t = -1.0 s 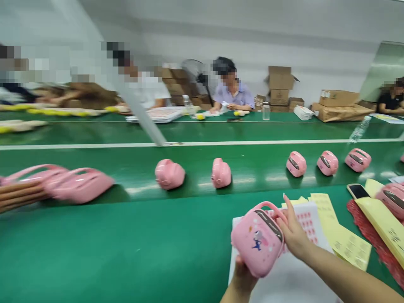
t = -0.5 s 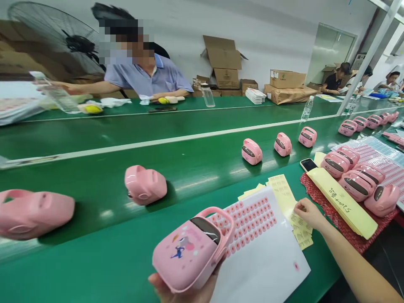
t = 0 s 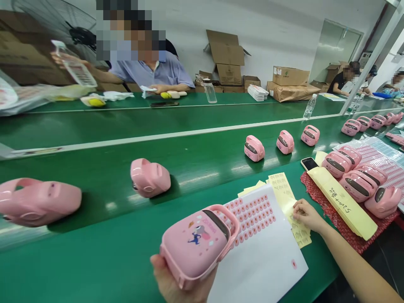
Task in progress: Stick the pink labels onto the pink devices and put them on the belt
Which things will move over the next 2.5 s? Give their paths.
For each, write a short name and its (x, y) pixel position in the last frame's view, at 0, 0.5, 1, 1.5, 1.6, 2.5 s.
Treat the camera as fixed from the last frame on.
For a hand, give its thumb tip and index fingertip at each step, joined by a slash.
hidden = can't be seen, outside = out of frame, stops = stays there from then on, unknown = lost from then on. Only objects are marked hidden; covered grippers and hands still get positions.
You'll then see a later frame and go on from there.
pink device with handle and cartoon print: (196, 245) (208, 242) (202, 245) (194, 250) (201, 245) (188, 255)
small sticker label: hidden hidden hidden (282, 213) (266, 215) (198, 251)
left hand: (151, 252)/(179, 224) (174, 239)/(191, 222) (171, 241)/(184, 223) (166, 239)/(179, 232) (169, 239)/(183, 231) (155, 254)/(170, 236)
right hand: (294, 213)/(295, 216) (293, 214)/(295, 217) (290, 217)/(291, 219) (280, 217)/(284, 220) (264, 222)/(268, 223) (196, 247)/(204, 248)

